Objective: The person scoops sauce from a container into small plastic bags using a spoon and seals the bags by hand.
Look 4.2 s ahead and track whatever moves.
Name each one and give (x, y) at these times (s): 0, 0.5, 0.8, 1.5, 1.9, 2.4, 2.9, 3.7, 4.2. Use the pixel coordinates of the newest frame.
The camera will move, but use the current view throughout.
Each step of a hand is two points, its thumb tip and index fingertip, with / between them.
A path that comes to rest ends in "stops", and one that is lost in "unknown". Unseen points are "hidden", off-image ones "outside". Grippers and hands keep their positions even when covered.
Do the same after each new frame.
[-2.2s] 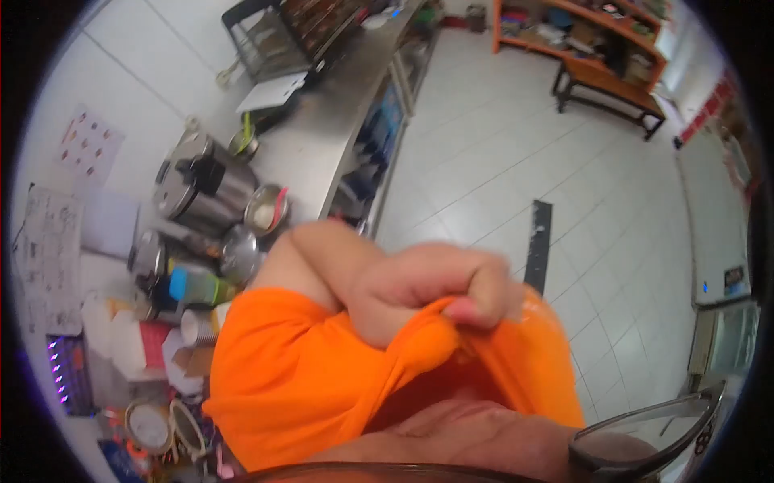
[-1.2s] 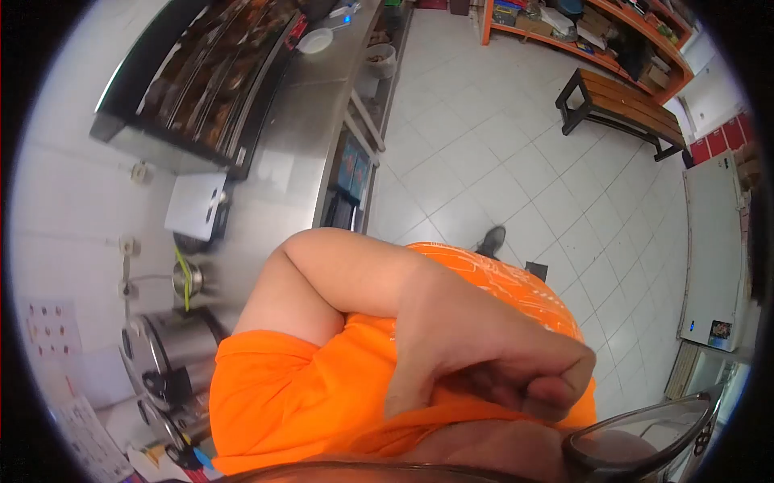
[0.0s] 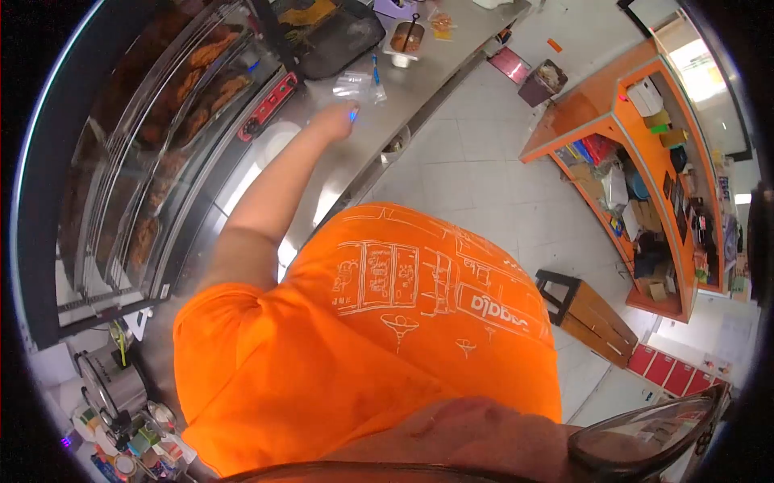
bunch of small clear plastic bags: (352, 85) (352, 85) (338, 84) (374, 120) (373, 119) (329, 110) (332, 95) (389, 87) (393, 59)
small clear zip bag: hidden (388, 76) (388, 76) hidden hidden (368, 103) (368, 93) (398, 89) (402, 59)
left hand: (346, 124)/(354, 108) (345, 94)/(349, 80) (341, 85)/(335, 84) (370, 104)/(378, 105) (385, 118)/(390, 122) (340, 98)/(351, 104) (344, 88)/(345, 90) (404, 93)/(406, 96) (411, 59)/(411, 64)
right hand: (513, 282)/(510, 284) (539, 174)/(538, 180) (498, 113)/(498, 119) (364, 104)/(355, 109) (384, 89)/(376, 95) (376, 102)/(378, 106) (382, 92)/(378, 89) (415, 50)/(418, 45) (423, 42)/(418, 43)

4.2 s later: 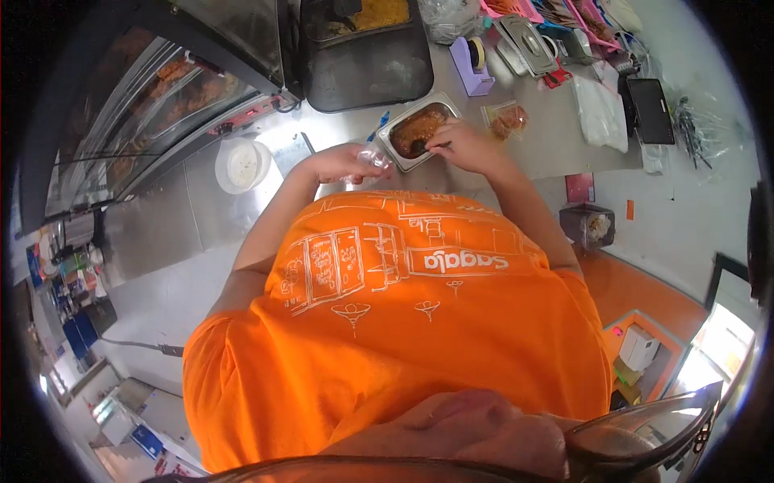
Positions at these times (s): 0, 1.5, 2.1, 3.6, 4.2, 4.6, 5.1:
black long-handled spoon: (433, 145) (417, 150) (448, 143) (416, 158) (427, 150) (441, 146) (457, 141)
bunch of small clear plastic bags: (368, 156) (353, 167) (333, 137) (328, 141) (343, 131) (358, 118) (390, 119)
small clear zip bag: (379, 162) (361, 175) (343, 145) (338, 148) (353, 136) (369, 124) (400, 125)
left hand: (380, 175)/(388, 172) (354, 193)/(362, 188) (348, 156)/(351, 155) (344, 161)/(343, 159) (357, 150)/(356, 139) (369, 139)/(363, 123) (395, 140)/(398, 117)
right hand: (433, 148)/(430, 144) (421, 149)/(419, 148) (471, 144)/(460, 141) (431, 164)/(424, 159) (451, 156)/(440, 152) (471, 157)/(458, 151) (484, 146)/(470, 141)

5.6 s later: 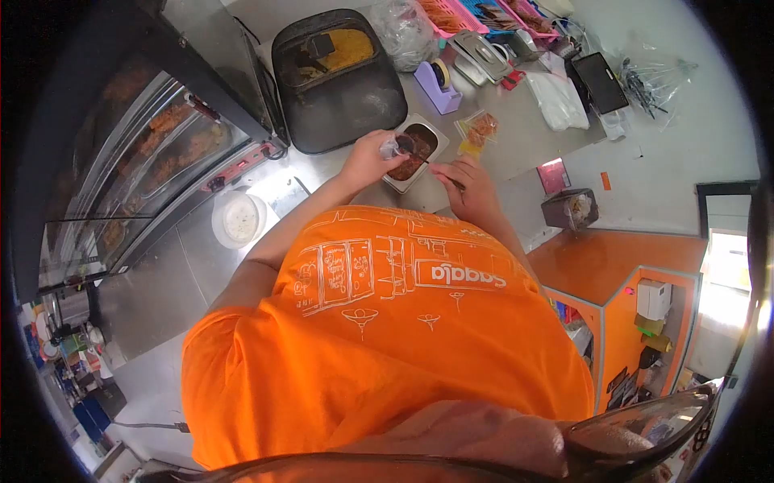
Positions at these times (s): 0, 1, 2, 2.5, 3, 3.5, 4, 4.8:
black long-handled spoon: (432, 165) (445, 156) (426, 164) (426, 157) (447, 152) (424, 158) (450, 148) (442, 140)
bunch of small clear plastic bags: (388, 149) hidden hidden (307, 164) (356, 145) (376, 144) (369, 147) (374, 162)
small clear zip bag: (399, 147) (298, 187) (294, 192) (317, 164) (368, 146) (387, 146) (382, 149) (398, 174)
left hand: (406, 159)/(401, 139) (308, 188)/(302, 182) (307, 196)/(294, 188) (329, 168)/(324, 164) (375, 157)/(369, 151) (395, 157)/(387, 146) (386, 157)/(376, 144) (391, 170)/(392, 175)
right hand: (440, 177)/(435, 166) (470, 156)/(461, 154) (447, 167)/(443, 162) (445, 158)/(438, 155) (482, 158)/(470, 154) (454, 169)/(446, 160) (477, 156)/(468, 151) (416, 169)/(412, 168)

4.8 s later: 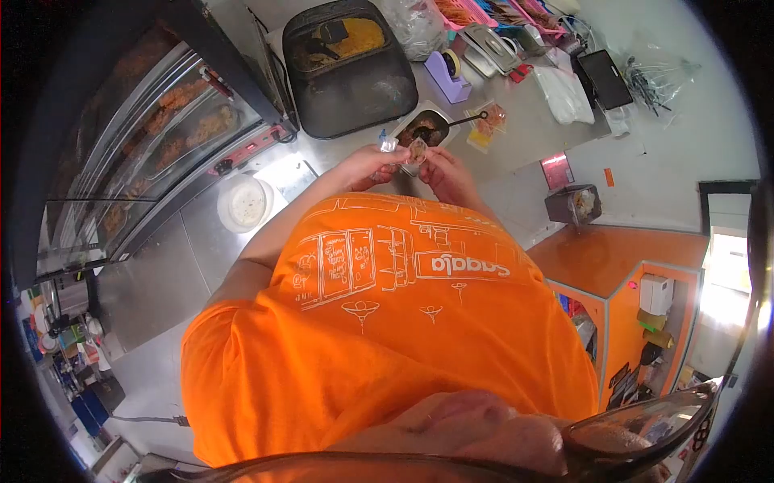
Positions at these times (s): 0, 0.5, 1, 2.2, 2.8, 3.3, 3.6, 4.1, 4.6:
bunch of small clear plastic bags: (388, 145) (393, 141) (385, 135) (384, 153) (398, 176) (373, 152) (386, 151) (373, 142) (389, 157)
small clear zip bag: (414, 156) (420, 151) (416, 149) (410, 168) (409, 184) (492, 141) (490, 114) stops
left hand: (406, 153)/(406, 158) (416, 146)/(414, 133) (404, 137)/(408, 135) (404, 157)/(402, 161) (407, 182)/(403, 179) (374, 141)/(396, 133) (388, 136)/(404, 130) (377, 140)/(391, 141) (396, 147)/(405, 162)
right hand: (430, 152)/(426, 152) (441, 146)/(441, 139) (435, 149)/(432, 146) (432, 165)/(428, 166) (415, 184)/(419, 184) (497, 141)/(493, 149) (435, 151)/(434, 153) stops

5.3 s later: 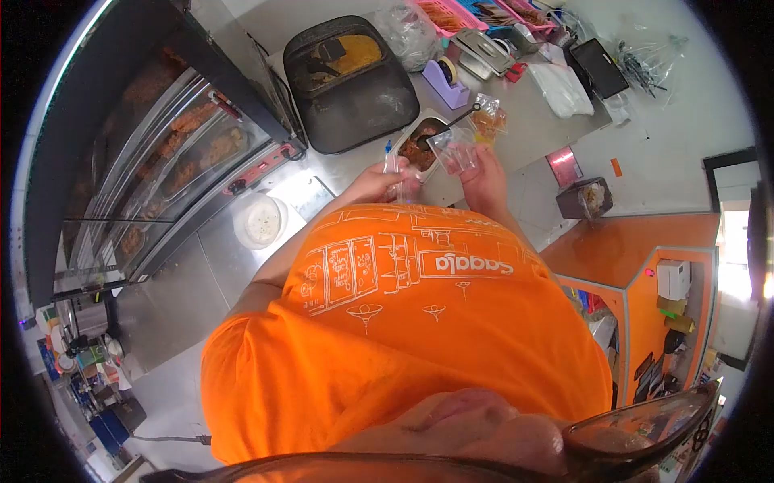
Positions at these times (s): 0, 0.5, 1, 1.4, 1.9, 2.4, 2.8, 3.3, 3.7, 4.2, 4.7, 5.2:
black long-handled spoon: (451, 123) (451, 123) (451, 123) (451, 123) (451, 123) (451, 123) (451, 123) (451, 123) (451, 123) (450, 125) (426, 156) (431, 157)
bunch of small clear plastic bags: (394, 173) (380, 155) (389, 156) (403, 175) (408, 175) (402, 161) (398, 149) (407, 133) (408, 137) (395, 165) stops
small clear zip bag: (455, 150) (437, 159) (414, 177) (419, 182) (414, 184) (422, 160) (416, 157) (423, 120) (430, 134) (405, 169) (398, 170) (399, 166)
left hand: (408, 165)/(412, 163) (402, 152)/(413, 156) (414, 160)/(408, 168) (422, 181)/(415, 183) (411, 182)/(406, 167) (414, 162)/(412, 165) (414, 160)/(406, 159) (414, 132)/(407, 117) (420, 155)/(420, 121) (406, 188)/(405, 174) (404, 179)/(402, 174) (410, 174)/(405, 177)
right hand: (481, 147)/(473, 147) (467, 150)/(457, 150) (423, 174)/(427, 167) (421, 180)/(426, 180) (413, 189)/(418, 176) (433, 157)/(421, 166) (428, 153)/(422, 169) (427, 114)/(442, 117) (434, 129)/(449, 122) (452, 119)/(457, 119) (430, 163)/(429, 160) (430, 158)/(427, 159)

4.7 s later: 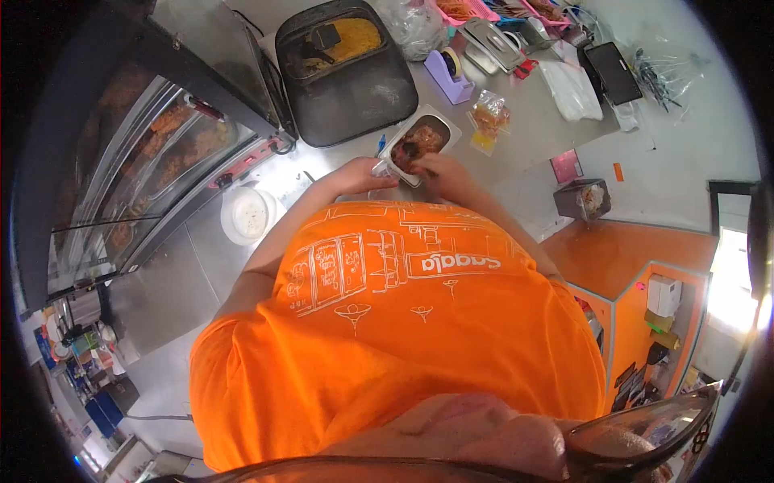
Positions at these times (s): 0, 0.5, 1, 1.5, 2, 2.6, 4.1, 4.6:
black long-handled spoon: (420, 161) (420, 162) (447, 157) (424, 184) (422, 186) (431, 168) (419, 161) (441, 147)
bunch of small clear plastic bags: (380, 169) (382, 167) (379, 164) (378, 163) (377, 163) (376, 163) (387, 141) (336, 162)
small clear zip bag: (389, 173) (391, 169) (389, 168) (389, 167) (388, 168) (388, 167) (400, 137) (347, 157)
left hand: (395, 183)/(393, 176) (401, 179)/(397, 180) (397, 175)/(396, 178) (396, 175)/(394, 178) (392, 172)/(395, 175) (392, 173)/(397, 173) (407, 146)/(401, 131) (356, 165)/(350, 152)
right hand: (424, 167)/(422, 163) (425, 161)/(420, 162) (470, 151)/(456, 152) (435, 175)/(425, 175) (426, 181)/(418, 178) (451, 161)/(436, 161) (443, 164)/(438, 154) (481, 145)/(465, 142)

